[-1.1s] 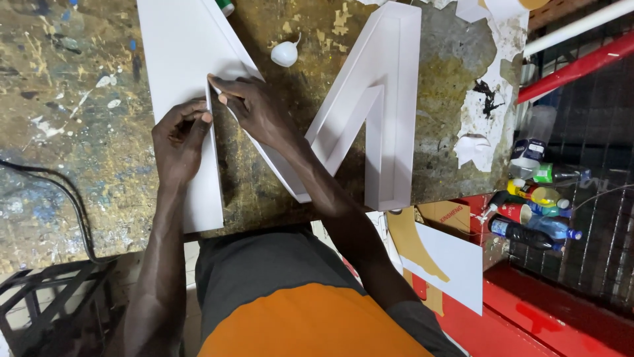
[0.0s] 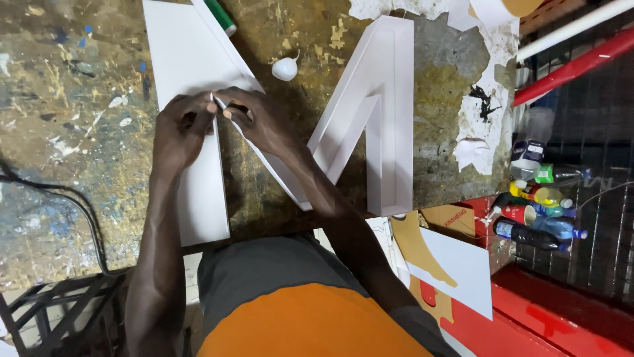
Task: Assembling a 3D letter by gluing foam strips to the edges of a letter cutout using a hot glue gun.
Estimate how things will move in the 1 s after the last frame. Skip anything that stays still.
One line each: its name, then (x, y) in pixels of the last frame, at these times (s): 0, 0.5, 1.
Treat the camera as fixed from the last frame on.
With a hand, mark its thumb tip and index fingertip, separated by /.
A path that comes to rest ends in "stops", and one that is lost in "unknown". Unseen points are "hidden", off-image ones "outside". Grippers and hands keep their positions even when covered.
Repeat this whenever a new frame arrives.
left hand: (212, 104)/(213, 97) (213, 125)/(211, 119) (216, 130)/(210, 124)

